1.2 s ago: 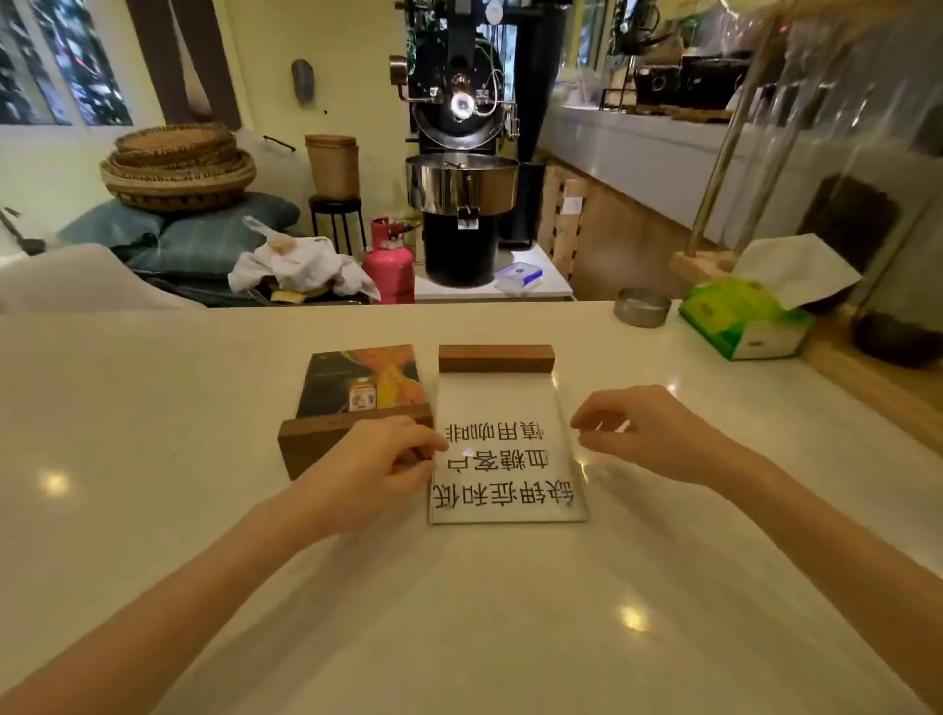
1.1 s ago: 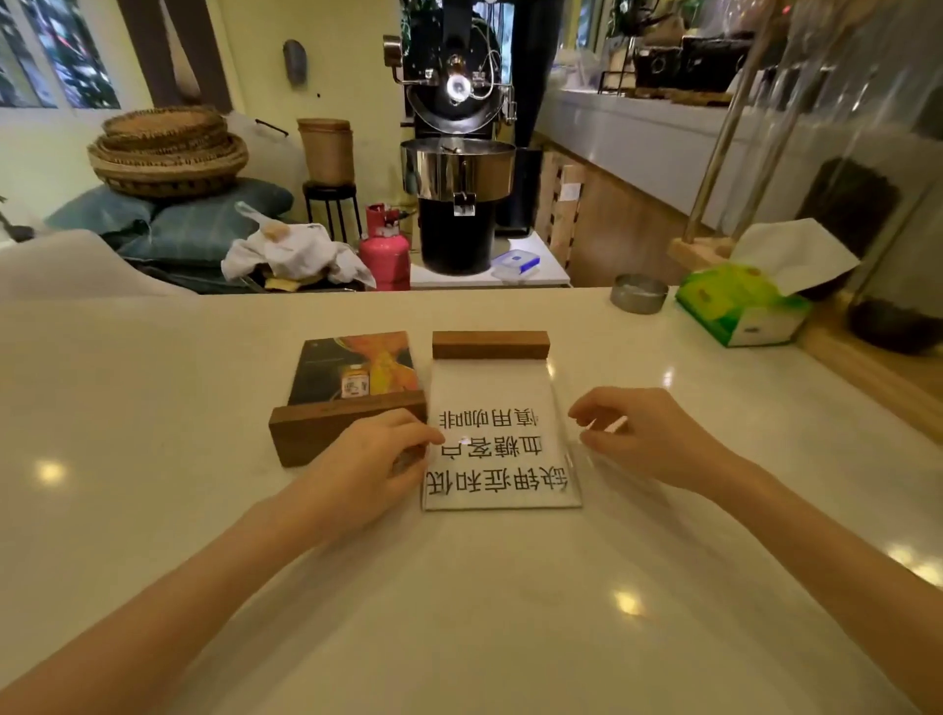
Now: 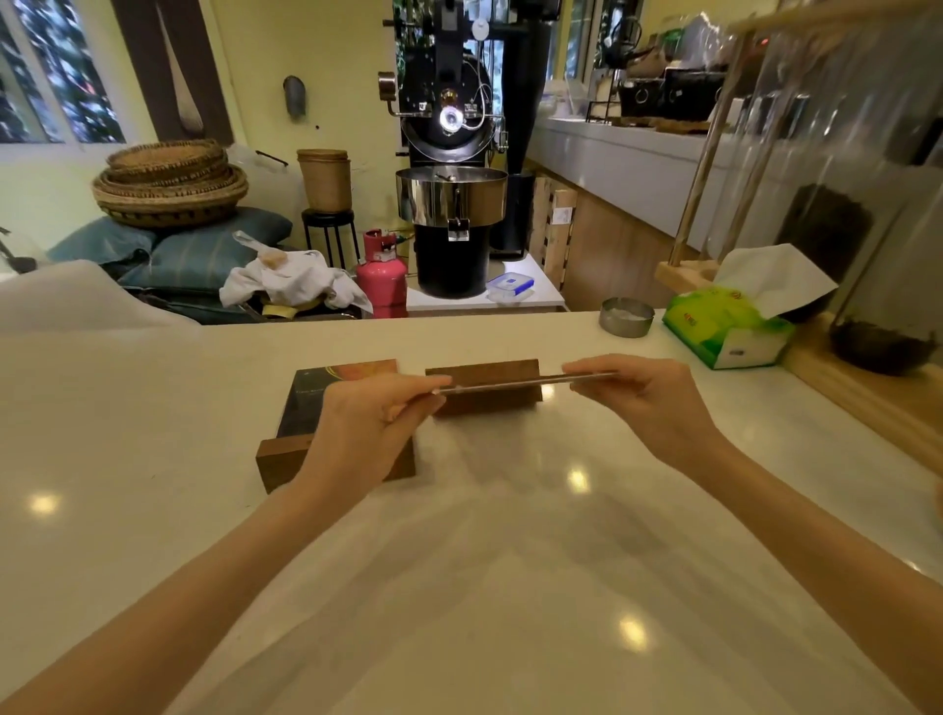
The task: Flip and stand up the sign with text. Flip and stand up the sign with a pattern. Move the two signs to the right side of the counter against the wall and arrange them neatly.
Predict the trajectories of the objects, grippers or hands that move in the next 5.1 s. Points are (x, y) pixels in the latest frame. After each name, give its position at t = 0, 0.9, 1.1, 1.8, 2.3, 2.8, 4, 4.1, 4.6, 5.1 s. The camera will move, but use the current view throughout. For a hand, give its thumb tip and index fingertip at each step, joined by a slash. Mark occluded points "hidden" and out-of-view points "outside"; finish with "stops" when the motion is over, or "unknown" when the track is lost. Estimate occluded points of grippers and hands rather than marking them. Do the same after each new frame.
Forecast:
white text sign with wooden base: (504, 388) (495, 347) (495, 347) (497, 346) (497, 346) (497, 346) (497, 346) (497, 347) (505, 352) (627, 358)
colorful picture sign with wooden base: (317, 413) (317, 413) (317, 413) (307, 406) (296, 409) (275, 382) (292, 388) (293, 389) (300, 390) (490, 342)
left hand: (436, 403)/(444, 378) (434, 296)/(439, 283) (434, 298)/(439, 286) (273, 418)/(268, 433) (286, 445)/(290, 445) (272, 448)/(261, 431) (277, 423)/(276, 402) (277, 425)/(278, 406) (282, 420)/(287, 405) (468, 398)/(470, 396)
right hand: (579, 388)/(564, 358) (552, 314)/(548, 304) (556, 294)/(576, 301) (396, 404)/(399, 430) (387, 416)/(397, 408) (392, 457)/(402, 395) (546, 376)/(565, 367) (539, 375)/(553, 354) (547, 386)/(553, 380) (653, 409)/(670, 413)

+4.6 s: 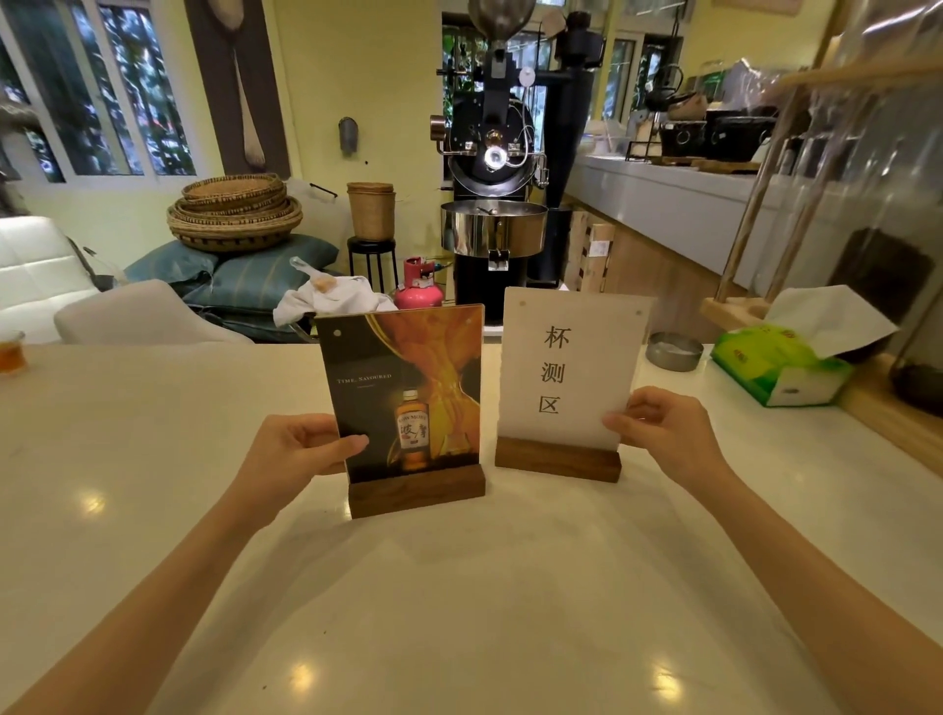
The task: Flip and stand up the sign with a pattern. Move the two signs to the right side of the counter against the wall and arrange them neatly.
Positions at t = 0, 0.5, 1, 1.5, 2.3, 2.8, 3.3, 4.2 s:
white text sign with wooden base: (569, 382) (690, 393) (869, 398) outside outside outside stops
colorful picture sign with wooden base: (410, 408) (551, 381) (766, 371) (880, 371) (916, 370) (904, 379) (912, 379) (934, 394)
left hand: (363, 435)/(370, 422) (532, 424)/(533, 422) (768, 426)/(766, 401) (902, 431)/(869, 394) outside/(905, 395) (878, 482)/(867, 434) (894, 485)/(872, 442) (922, 503)/(887, 461)
right hand: (604, 416)/(611, 411) (712, 444)/(731, 449) (877, 447)/(893, 449) outside outside outside outside outside

